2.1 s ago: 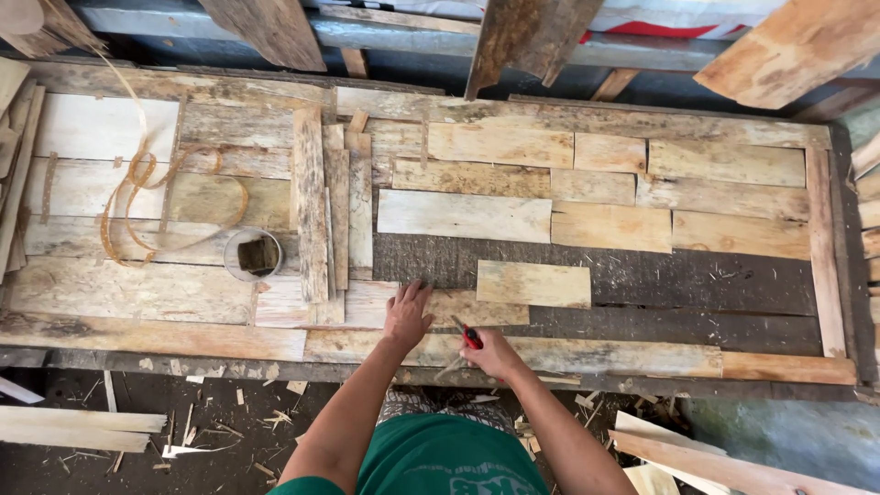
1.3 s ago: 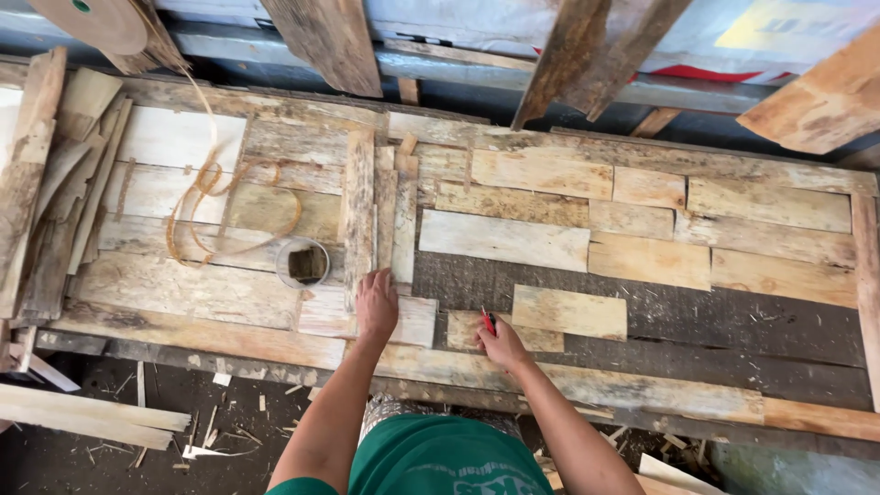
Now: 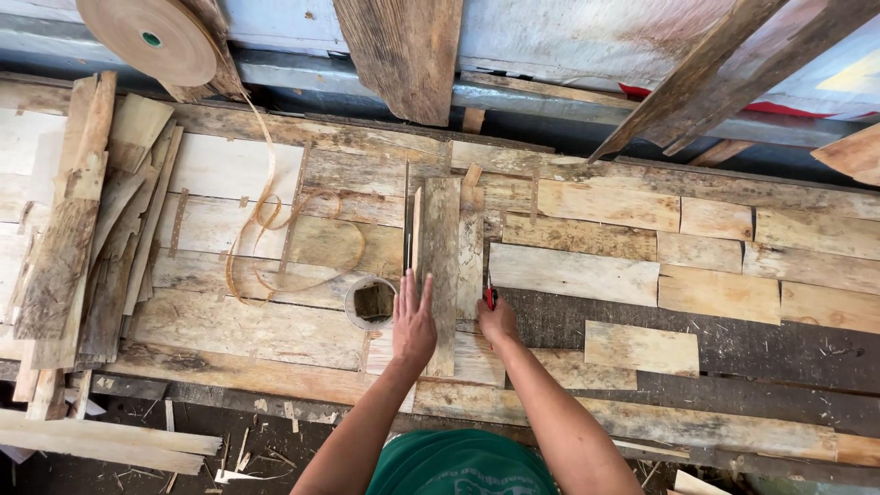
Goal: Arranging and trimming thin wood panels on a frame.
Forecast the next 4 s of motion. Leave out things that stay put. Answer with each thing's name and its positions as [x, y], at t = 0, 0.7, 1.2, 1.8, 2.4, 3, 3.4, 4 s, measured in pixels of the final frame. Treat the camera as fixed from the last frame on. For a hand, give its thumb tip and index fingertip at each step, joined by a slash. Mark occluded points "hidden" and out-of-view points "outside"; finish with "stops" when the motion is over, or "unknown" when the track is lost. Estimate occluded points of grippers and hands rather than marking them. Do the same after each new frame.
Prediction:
red utility knife: [490, 294] [489, 283] [480, 280] [476, 279] [479, 275] [522, 291] [543, 319] [641, 335]
cream wood panel with brown end: [470, 254] [467, 254] [465, 255] [462, 253] [457, 249] [495, 257] [548, 273] [537, 330]
grey-brown wood panel: hidden hidden hidden hidden hidden [424, 231] [446, 270] [446, 270]
long speckled wood strip: [410, 241] [403, 240] [404, 246] [399, 249] [402, 253] [408, 255] [421, 261] [421, 261]
left hand: [419, 310]/[423, 270] [444, 321]/[439, 285] [443, 320]/[437, 282] [429, 307]/[438, 279] [439, 323]/[432, 279] [425, 311]/[423, 270] [492, 306]/[473, 286] [476, 319]/[471, 304]
right hand: [479, 300]/[480, 307] [475, 287]/[475, 288] [469, 283]/[471, 287] [465, 281]/[466, 287] [461, 279]/[465, 275] [509, 290]/[511, 287] [534, 306]/[537, 304] [632, 330]/[637, 324]

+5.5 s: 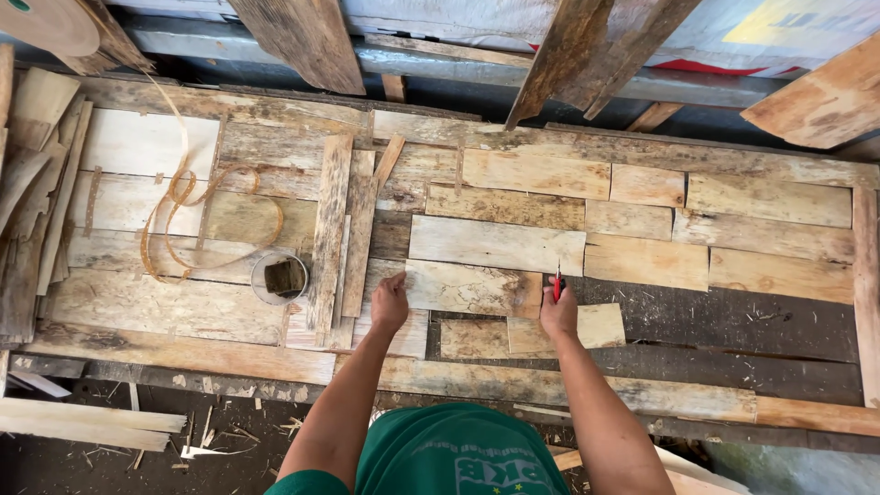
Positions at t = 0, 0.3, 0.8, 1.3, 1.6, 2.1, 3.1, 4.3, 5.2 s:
red utility knife: [557, 287] [556, 296] [557, 295] [556, 297] [555, 298] [555, 299] [542, 319] [565, 324] [541, 328]
pale yellow wood panel: [575, 327] [575, 327] [575, 327] [575, 327] [575, 327] [575, 327] [562, 344] [595, 342] [607, 330]
left hand: [400, 285]/[403, 274] [399, 286]/[402, 273] [399, 286]/[403, 276] [400, 288]/[403, 281] [396, 291]/[403, 281] [395, 291]/[403, 280] [440, 311]/[449, 286] [435, 306]/[446, 288] [460, 333]/[455, 309]
right hand: [548, 286]/[551, 279] [549, 298]/[560, 292] [547, 296]/[549, 290] [548, 298]/[553, 294] [547, 299]/[552, 295] [548, 299]/[550, 295] [524, 335]/[545, 312] [556, 368]/[568, 313] [529, 342]/[547, 313]

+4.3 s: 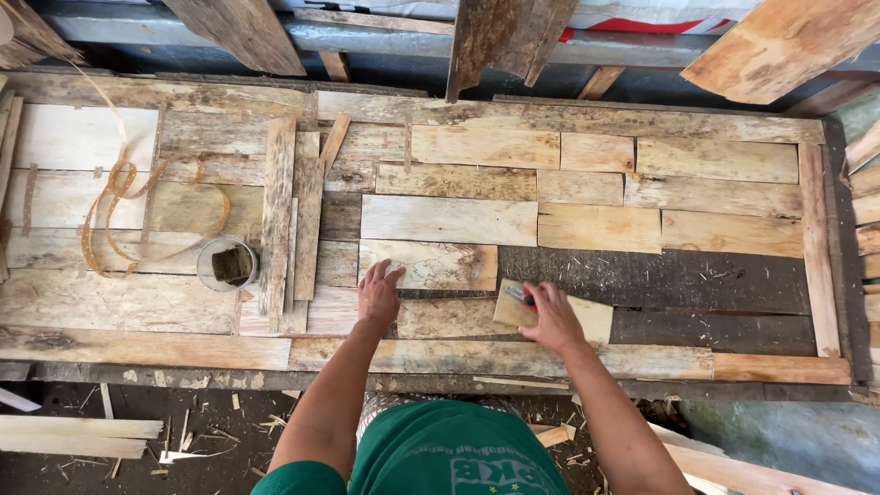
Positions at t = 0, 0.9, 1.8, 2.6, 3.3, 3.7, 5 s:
red utility knife: [524, 297] [499, 303] [514, 299] [524, 293] [530, 292] [540, 252] [533, 283]
pale yellow wood panel: [553, 312] [561, 298] stops
mottled tan wood panel: [455, 318] [458, 315] [457, 316] [461, 319] [450, 290] [469, 226] [453, 200]
left hand: [393, 289]/[403, 270] [420, 314]/[414, 291] [405, 297]/[408, 283] [413, 295]/[418, 275] [389, 271]/[391, 251] [396, 253]/[395, 240] [422, 295]/[422, 278]
right hand: [517, 342]/[526, 286] [488, 317]/[504, 287] [506, 304]/[514, 289] [517, 297]/[528, 286] [515, 286]/[513, 285] [522, 244]/[526, 241] [521, 313]/[542, 265]

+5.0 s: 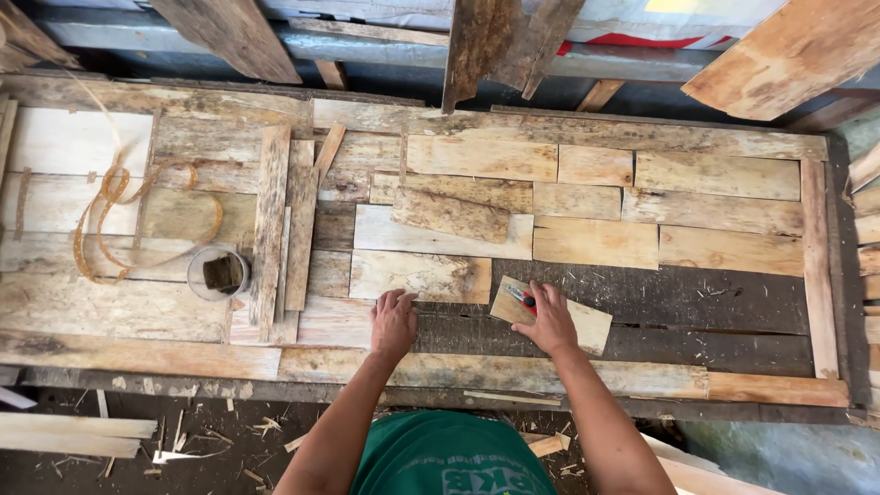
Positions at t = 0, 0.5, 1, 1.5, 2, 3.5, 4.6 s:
red utility knife: [525, 300] [491, 308] [400, 328] [490, 318] [492, 318] [496, 316] [317, 286]
pale yellow wood panel: [550, 315] [515, 320] [426, 330] [423, 331] [424, 331] [427, 331] [434, 335]
grey-brown wood panel: [301, 237] [301, 237] [301, 237] [301, 237] [301, 237] [301, 237] [265, 245]
long speckled wood strip: [270, 227] [270, 227] [270, 227] [270, 227] [270, 227] [270, 227] [231, 228]
left hand: [412, 312]/[413, 294] [366, 325]/[369, 309] [346, 338]/[349, 324] [366, 343]/[365, 322] [362, 341]/[365, 321] [360, 329]/[357, 316] [216, 300]/[201, 274]
right hand: [513, 330]/[535, 282] [483, 341]/[495, 292] [397, 360]/[398, 308] [480, 322]/[495, 309] [483, 325]/[496, 319] [487, 319]/[499, 319] [306, 290]/[312, 290]

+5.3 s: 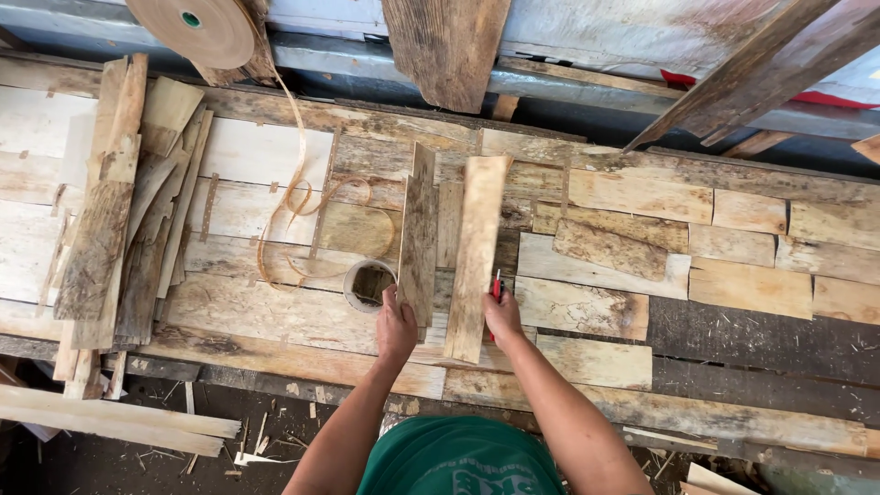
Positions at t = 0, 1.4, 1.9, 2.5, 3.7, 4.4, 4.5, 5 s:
red utility knife: [495, 292] [553, 335] [690, 366] [675, 371] [669, 351] [679, 360] [681, 360] [670, 316]
pale yellow wood panel: [593, 363] [593, 363] [593, 363] [593, 363] [593, 363] [604, 348] [607, 345] [596, 307]
grey-brown wood panel: [418, 237] [507, 308] [581, 357] [585, 374] [603, 378] [605, 380] [614, 382] [604, 372]
left hand: [405, 302]/[396, 285] [423, 276]/[463, 276] [524, 332]/[520, 343] [537, 349]/[539, 354] [557, 351]/[554, 364] [565, 356]/[566, 368] [567, 356]/[568, 369] [548, 349]/[551, 361]
right hand: [482, 296]/[484, 298] [559, 336]/[560, 324] [683, 367]/[694, 354] [664, 365]/[658, 359] [658, 356]/[662, 358] [664, 358]/[661, 358] [665, 358]/[661, 357] [656, 307]/[653, 308]

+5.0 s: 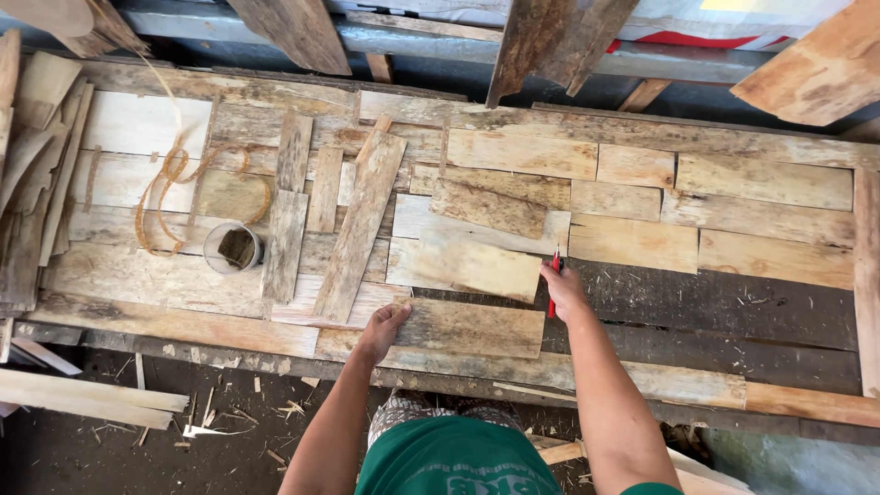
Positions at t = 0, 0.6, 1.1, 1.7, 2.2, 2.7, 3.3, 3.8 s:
red utility knife: [554, 275] [554, 317] [568, 323] [564, 313] [563, 315] [564, 315] [552, 306] [562, 307]
pale yellow wood panel: [477, 267] [468, 238] stops
left hand: [409, 305]/[414, 318] [410, 301]/[414, 310] [402, 310]/[403, 301] [408, 315]/[408, 305] [408, 314]/[410, 305] [408, 314]/[410, 308] [411, 311]/[402, 282] [416, 314]/[410, 285]
right hand: [540, 266]/[539, 267] [537, 309]/[540, 307] [551, 316]/[553, 315] [549, 316]/[555, 312] [549, 316]/[552, 311] [549, 317]/[552, 311] [544, 306]/[551, 299] [552, 307]/[554, 302]

